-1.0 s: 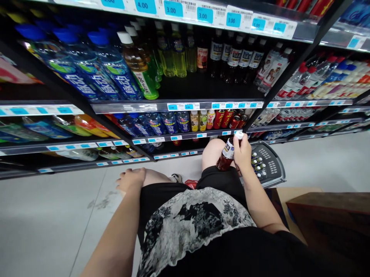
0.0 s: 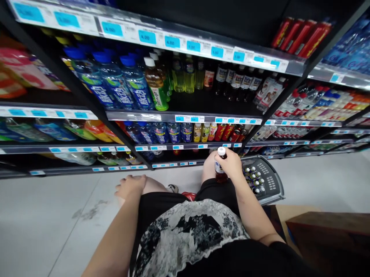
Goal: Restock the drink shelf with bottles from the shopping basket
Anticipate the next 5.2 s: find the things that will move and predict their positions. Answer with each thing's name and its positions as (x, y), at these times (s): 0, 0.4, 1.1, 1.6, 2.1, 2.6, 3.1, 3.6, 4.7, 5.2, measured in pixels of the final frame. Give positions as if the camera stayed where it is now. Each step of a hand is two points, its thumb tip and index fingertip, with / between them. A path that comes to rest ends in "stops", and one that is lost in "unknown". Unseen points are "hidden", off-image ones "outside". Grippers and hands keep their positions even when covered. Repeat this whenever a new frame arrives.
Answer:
dark oolong tea bottle with white cap: (221, 165) (238, 142) (236, 95) (233, 93) (229, 90) (225, 88) (221, 85) stops
right hand: (218, 154)/(219, 156) (252, 135)/(250, 133) (239, 81)/(242, 84) (226, 101)/(238, 100) (222, 103)/(229, 107) (218, 106)/(223, 104) (214, 108)/(217, 103) (212, 109)/(217, 97) (212, 109)/(216, 98) (211, 107)/(215, 102)

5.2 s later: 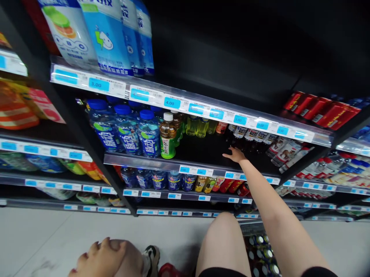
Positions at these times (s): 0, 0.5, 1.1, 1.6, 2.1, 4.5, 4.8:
left hand: (120, 242)/(110, 243) (128, 237)/(120, 233) (134, 233)/(126, 229) (143, 230)/(135, 227) (169, 225)/(162, 219) (151, 225)/(135, 227) (160, 224)/(146, 224)
right hand: (223, 155)/(227, 150) (219, 144)/(222, 139) (218, 151)/(218, 143) (255, 248)/(255, 240) unknown

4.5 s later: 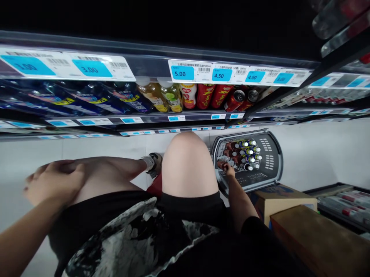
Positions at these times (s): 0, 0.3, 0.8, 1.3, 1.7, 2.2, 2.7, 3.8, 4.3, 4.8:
peach tea bottle with black cap: (223, 165) (226, 168) (239, 177) (231, 258) (198, 262) (191, 264) (185, 250) (195, 248) (185, 270) outside
left hand: (85, 161)/(73, 161) (99, 159)/(87, 157) (110, 162)/(96, 157) (72, 178)/(68, 169) (61, 182)/(59, 175) (60, 182)/(61, 175) (54, 186)/(55, 178) (50, 187)/(52, 180) stops
right hand: (223, 167)/(225, 167) (227, 170)/(226, 168) (242, 178)/(248, 169) outside/(267, 259) (213, 259)/(216, 232) (194, 249)/(199, 224) (194, 255)/(198, 221) (203, 267)/(227, 224) outside/(196, 245) outside

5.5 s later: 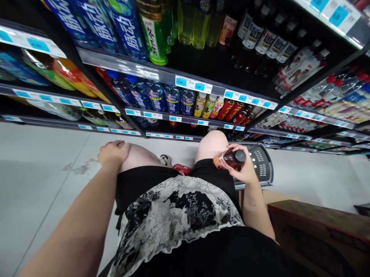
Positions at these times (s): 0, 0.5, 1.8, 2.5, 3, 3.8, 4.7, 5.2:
peach tea bottle with black cap: (228, 160) (234, 162) (228, 159) (231, 157) (233, 157) (234, 157) (233, 154) (233, 152)
right hand: (225, 165)/(232, 153) (230, 167)/(233, 152) (220, 164)/(223, 160) (224, 160)/(226, 155) (227, 159)/(229, 155) (227, 159)/(229, 155) (234, 147)/(235, 145) (237, 137)/(240, 138)

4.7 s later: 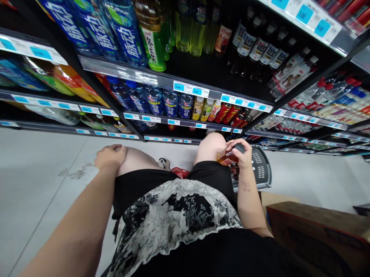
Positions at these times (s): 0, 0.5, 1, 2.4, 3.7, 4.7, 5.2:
peach tea bottle with black cap: (230, 155) (230, 154) (229, 152) (234, 59) (217, 49) (223, 43) (223, 43)
left hand: (127, 146)/(122, 146) (126, 146)/(121, 146) (127, 146)/(121, 146) (135, 143)/(131, 145) (139, 140)/(137, 142) (142, 139)/(141, 139) (162, 140)/(160, 130)
right hand: (231, 149)/(232, 147) (234, 139)/(236, 140) (228, 141)/(233, 138) (242, 45)/(250, 50) (211, 63)/(215, 63) unknown

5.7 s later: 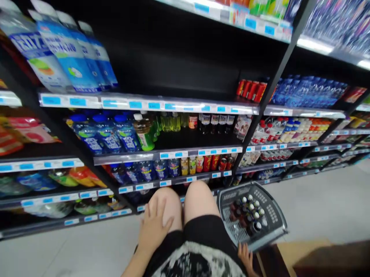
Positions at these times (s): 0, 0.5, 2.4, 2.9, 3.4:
peach tea bottle with black cap: hidden hidden hidden (235, 218) (222, 194)
left hand: (167, 214)/(163, 199) (169, 214)/(160, 203) (173, 204)/(165, 194) (167, 210)/(159, 200) (174, 215)/(187, 208)

